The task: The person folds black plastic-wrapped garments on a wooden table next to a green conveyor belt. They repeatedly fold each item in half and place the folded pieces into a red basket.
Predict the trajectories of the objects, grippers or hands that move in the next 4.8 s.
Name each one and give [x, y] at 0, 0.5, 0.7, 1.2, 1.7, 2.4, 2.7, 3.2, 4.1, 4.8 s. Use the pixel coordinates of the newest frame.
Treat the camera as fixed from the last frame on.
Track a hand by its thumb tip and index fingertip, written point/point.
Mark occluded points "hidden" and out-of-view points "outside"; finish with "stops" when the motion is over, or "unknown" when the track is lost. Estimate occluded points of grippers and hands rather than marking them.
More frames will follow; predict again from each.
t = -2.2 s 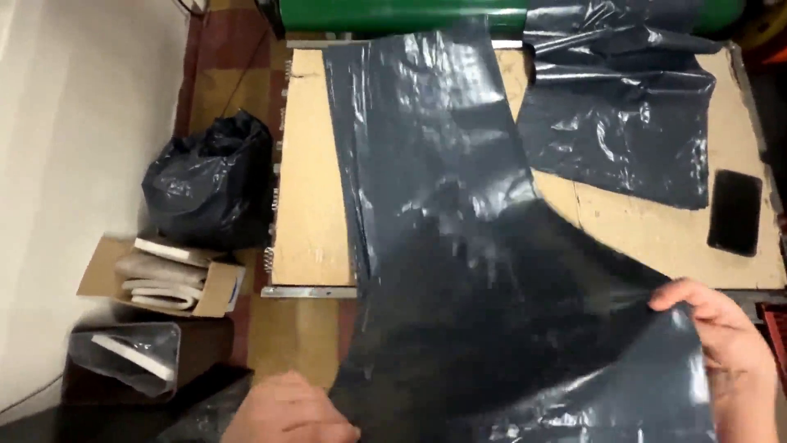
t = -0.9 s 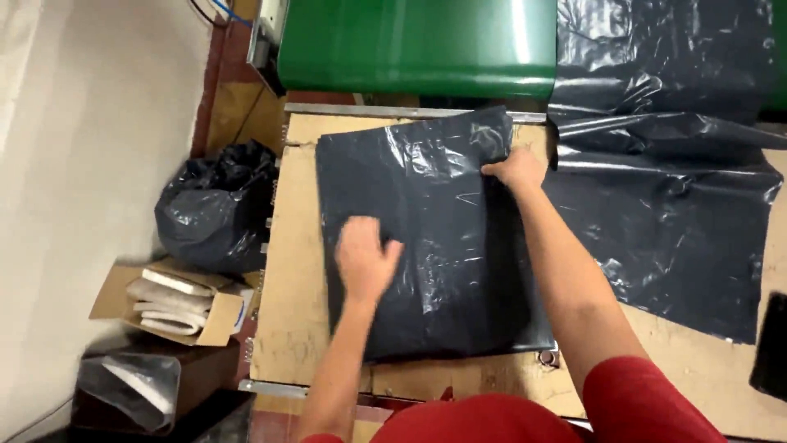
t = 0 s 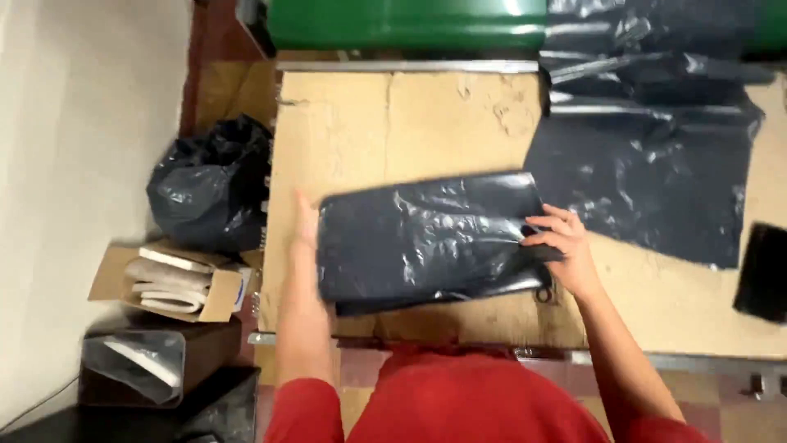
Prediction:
black plastic bag bundle: [430, 242] [435, 249] [438, 250] [435, 248] [429, 246] [436, 256] [434, 258] [386, 257] stops
black plastic bag bundle: [648, 117] [648, 117] [648, 117] [648, 117] [648, 117] [648, 117] [648, 117] [648, 117] [642, 105] [673, 352]
left hand: [298, 189]/[343, 191] [403, 247]/[387, 224] [450, 287]/[441, 253] [449, 242]/[441, 206] [384, 326]/[366, 283] [360, 239]/[369, 240] [376, 259]/[365, 263] [379, 225]/[354, 210] [561, 200]/[574, 188] outside
right hand: [530, 246]/[524, 243] [475, 306]/[473, 274] [409, 294]/[410, 248] [399, 241]/[409, 200] [470, 232]/[495, 194] [473, 292]/[467, 298] [480, 279]/[474, 282] [606, 269]/[625, 251] outside outside

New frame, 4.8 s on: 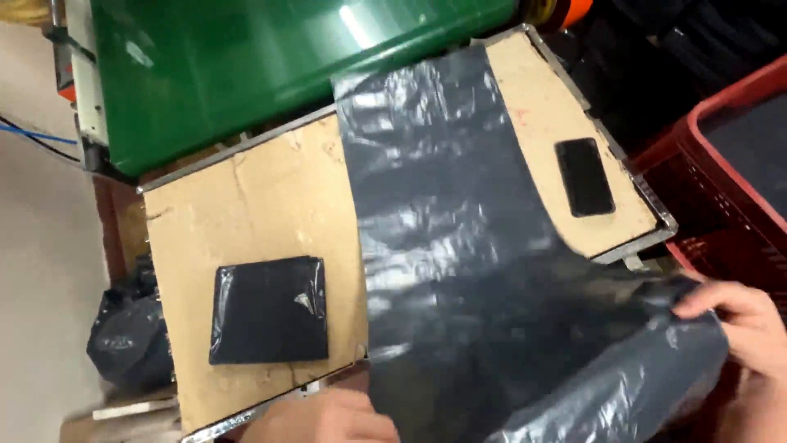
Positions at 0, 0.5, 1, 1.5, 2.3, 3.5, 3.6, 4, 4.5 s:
black plastic bag bundle: [480, 277] [433, 191] [438, 190] [440, 181] [447, 214] [455, 218] [453, 217] [452, 214] [450, 254]
left hand: outside [331, 129]/[326, 145] [355, 151]/[342, 154] [453, 178]/[440, 147] [369, 190]/[384, 188] [433, 217]/[417, 189] [445, 207]/[435, 179] [418, 287]/[410, 265] [425, 214]/[433, 240]
right hand: [683, 325]/[685, 319] [483, 109]/[488, 107] [489, 102]/[502, 93] [469, 75]/[477, 76] [537, 220]/[532, 213] [442, 217]/[455, 180] [420, 210]/[428, 173] [452, 249]/[447, 209] [484, 298]/[479, 293]

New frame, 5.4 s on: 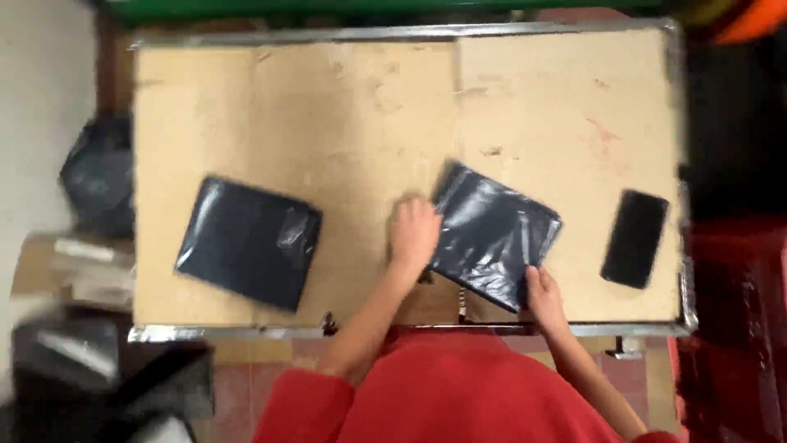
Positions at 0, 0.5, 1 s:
black plastic bag bundle: [492, 235] [325, 244] [239, 246]
left hand: [440, 220]/[428, 214] [237, 262]/[224, 260] [174, 230]/[170, 234]
right hand: [529, 267]/[525, 272] [394, 243]/[402, 237] [273, 264]/[295, 256]

